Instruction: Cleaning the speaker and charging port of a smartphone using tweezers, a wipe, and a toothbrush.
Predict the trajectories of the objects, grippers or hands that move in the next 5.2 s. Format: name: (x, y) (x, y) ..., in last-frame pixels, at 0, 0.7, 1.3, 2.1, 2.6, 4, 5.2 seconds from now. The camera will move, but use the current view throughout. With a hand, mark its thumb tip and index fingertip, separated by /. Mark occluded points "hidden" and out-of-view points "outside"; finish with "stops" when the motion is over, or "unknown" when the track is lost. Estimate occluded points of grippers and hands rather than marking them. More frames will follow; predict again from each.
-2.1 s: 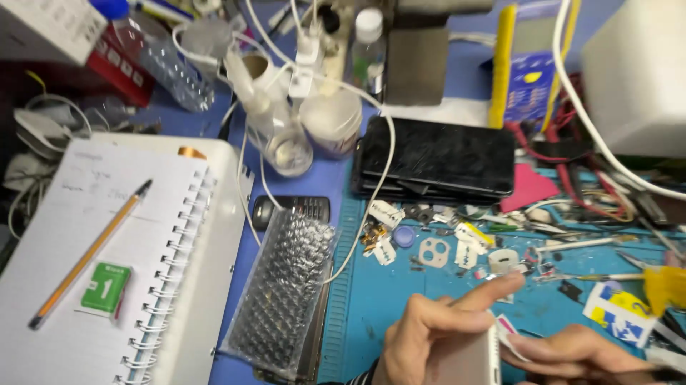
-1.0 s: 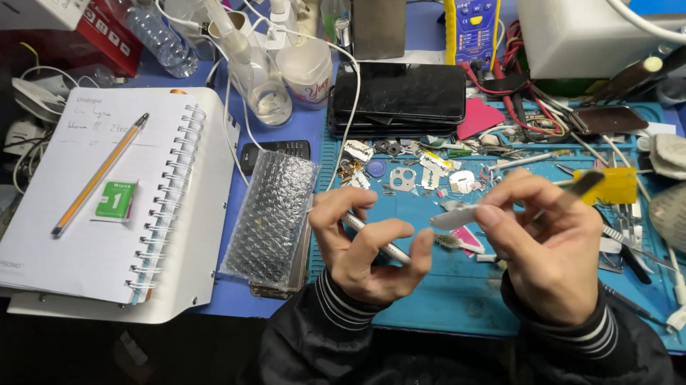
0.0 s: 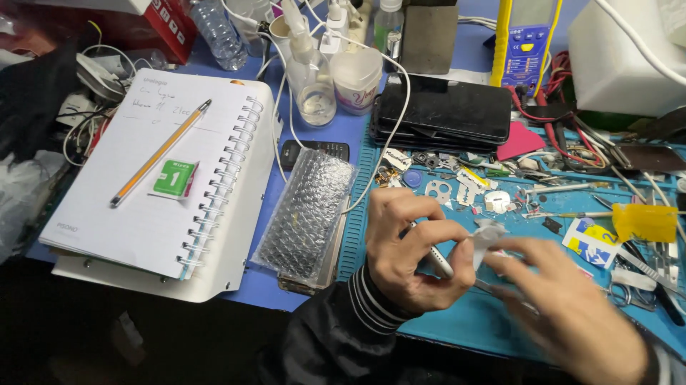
white smartphone: (431, 255) (419, 260) (444, 242) (445, 255) (439, 267) (437, 252) (470, 251)
small white wipe: (486, 240) (467, 247) (500, 230) (500, 237) (493, 247) (490, 241) (483, 245)
clear spray bottle: (309, 77) (307, 73) (604, 281) (593, 278) (306, 64) (329, 83) (329, 83)
left hand: (465, 243)/(462, 235) (455, 250)/(447, 242) (479, 232)/(477, 227) (482, 239)/(479, 237) (477, 258)/(473, 254) (474, 242)/(474, 234) (509, 262)/(482, 232)
right hand: (507, 295)/(485, 253) (282, 57)/outside (584, 294)/(569, 198) (573, 302)/(566, 221) (280, 29)/outside (509, 257)/(513, 231) (509, 258)/(496, 240)

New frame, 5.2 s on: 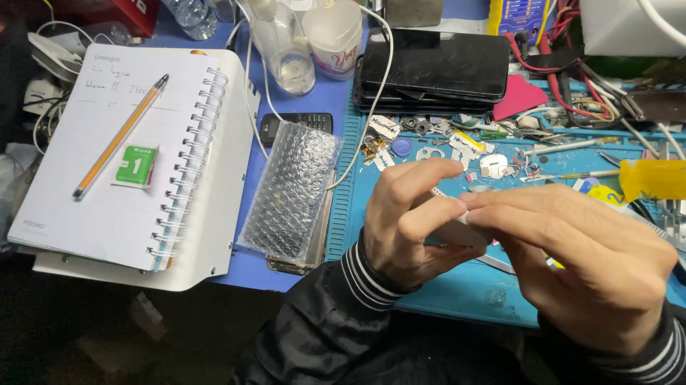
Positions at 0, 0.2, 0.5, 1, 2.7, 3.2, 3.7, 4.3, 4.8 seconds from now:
white smartphone: (450, 222) (448, 223) (442, 227) (441, 218) (443, 213) (438, 214) (445, 219) (455, 218) (458, 217)
small white wipe: (463, 215) (468, 210) (458, 214) (454, 199) (461, 194) (455, 193) (462, 200) (470, 203) (471, 204)
metal tweezers: (502, 266) (502, 266) (502, 266) (509, 258) hidden hidden hidden (594, 189) (572, 174)
left hand: (494, 232)/(459, 201) (492, 223)/(449, 198) (490, 229)/(435, 202) (485, 220)/(435, 191) (491, 214)/(439, 184) (486, 213)/(435, 183) (489, 219)/(443, 190) (497, 226)/(453, 194) (491, 220)/(452, 195)
right hand: (491, 228)/(475, 209) (506, 220)/(512, 182) (505, 268)/(505, 250) (507, 262)/(505, 265) unknown

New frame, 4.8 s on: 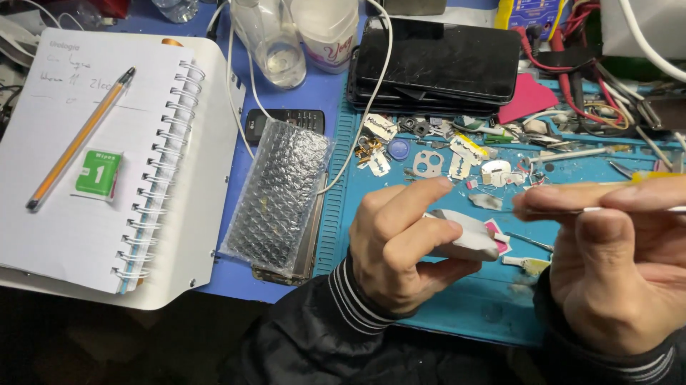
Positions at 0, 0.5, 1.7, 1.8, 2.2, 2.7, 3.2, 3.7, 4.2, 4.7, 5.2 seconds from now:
white smartphone: (456, 245) (457, 242) (440, 239) (441, 239) (446, 239) (445, 241) (450, 241) (452, 249) (452, 250) (454, 250) (451, 246)
metal tweezers: (595, 211) (539, 242) (540, 241) (540, 241) (549, 264) (543, 265) (546, 263) (547, 257) stops
left hand: (492, 245)/(450, 226) (492, 243)/(449, 222) (479, 239)/(463, 244) (482, 236)/(466, 244) (478, 233)/(473, 249) (475, 237)/(472, 251) (487, 248)/(445, 256) (492, 237)/(459, 235) (493, 241)/(452, 225) (490, 245)/(432, 236) (491, 245)/(459, 232)
right hand: (607, 212)/(624, 187) (572, 241)/(613, 219) (566, 243)/(609, 221) (568, 241)/(612, 221) (564, 273)/(576, 245) (556, 260)/(571, 252) (539, 247)/(502, 254) (555, 261)/(599, 244) (557, 257)/(604, 246) (535, 253)/(516, 239) (546, 257)/(591, 241)

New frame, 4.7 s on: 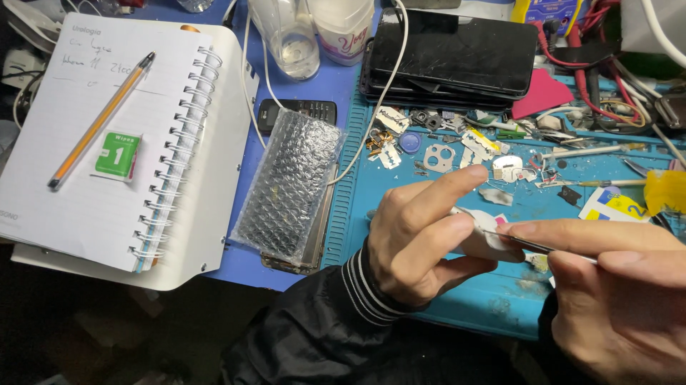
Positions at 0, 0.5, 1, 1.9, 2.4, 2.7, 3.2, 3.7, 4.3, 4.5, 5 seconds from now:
left hand: (513, 239)/(457, 226) (514, 238)/(484, 224) (510, 241)/(475, 221) (507, 244)/(472, 223) (512, 248)/(473, 230) (515, 252)/(463, 230) (512, 251)/(466, 230) (510, 250)/(473, 228) (514, 245)/(486, 228) (513, 245)/(473, 227) (516, 250)/(465, 229)
right hand: (556, 249)/(536, 234) (571, 252)/(621, 235) (591, 258)/(640, 244) (556, 250)/(530, 248) (573, 259)/(619, 240) (583, 263)/(620, 243) (569, 253)/(542, 244) (553, 257)/(575, 247) (591, 252)/(627, 236) (587, 256)/(631, 245) (581, 260)/(590, 244)

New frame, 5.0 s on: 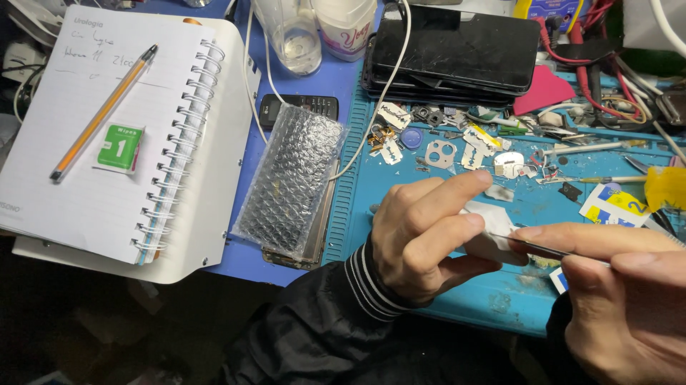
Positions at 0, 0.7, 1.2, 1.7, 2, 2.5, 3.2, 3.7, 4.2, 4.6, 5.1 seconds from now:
white smartphone: (482, 242) (483, 242) (483, 239) (482, 241) (482, 241) (481, 242) (480, 243) (481, 244) (482, 240) (498, 241) (490, 230)
small white wipe: (494, 222) (495, 223) (493, 216) (494, 219) (493, 219) (494, 219) (492, 219) (492, 221) (490, 214) (510, 218) (503, 206)
metal tweezers: (579, 258) (580, 254) (573, 250) (581, 254) (579, 253) (579, 256) (576, 255) (581, 254) (577, 245) (598, 249) (594, 245)
left hand: (519, 245)/(469, 224) (520, 245)/(470, 223) (518, 241)/(470, 220) (517, 243)/(470, 220) (518, 244)/(470, 222) (518, 246)/(469, 222) (518, 243)/(468, 223) (518, 244)/(469, 223) (517, 240)/(470, 222) (519, 238)/(493, 222) (527, 239)/(505, 214)
right hand: (584, 255)/(593, 240) (587, 255)/(628, 237) (562, 244)/(583, 232) (591, 260)/(640, 239) (581, 257)/(617, 238) (578, 257)/(610, 235) (570, 256)/(561, 240) (580, 254)/(598, 237) (561, 248)/(577, 237) (583, 250)/(605, 230) (564, 241)/(546, 236)

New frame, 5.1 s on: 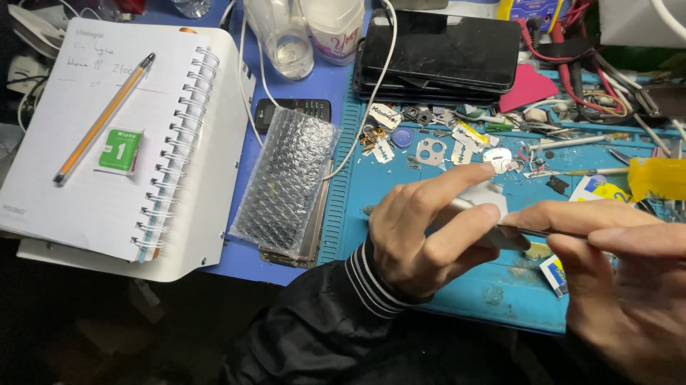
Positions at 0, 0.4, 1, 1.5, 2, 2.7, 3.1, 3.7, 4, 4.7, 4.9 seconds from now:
white smartphone: (476, 225) (475, 222) (476, 222) (479, 222) (479, 227) (481, 229) (488, 230) (492, 230) (495, 232) (488, 234) (488, 232)
small white wipe: (488, 201) (489, 200) (489, 200) (495, 196) (498, 198) (503, 192) (503, 198) (503, 202) (509, 203) (511, 199) (518, 199)
metal tweezers: (579, 237) (588, 236) (583, 244) (589, 240) (582, 234) (646, 232) (636, 234) (655, 229) (654, 227) (667, 256) (662, 249)
left hand: (512, 233)/(488, 208) (508, 234)/(490, 213) (508, 230)/(484, 209) (510, 230)/(499, 210) (511, 231)/(475, 197) (525, 233)/(481, 196) (527, 232)/(491, 207) (526, 227)/(491, 215) (530, 229)/(490, 212) (547, 238)/(487, 198) (545, 241)/(488, 198)
right hand: (551, 235)/(533, 230) (594, 240)/(633, 223) (567, 236)/(534, 233) (554, 232)/(553, 218) (561, 233)/(601, 215) (556, 230)/(555, 228) (561, 230)/(572, 226) (560, 239)/(540, 237) (565, 237)/(568, 253) (568, 256)/(599, 231) (570, 247)/(590, 229)

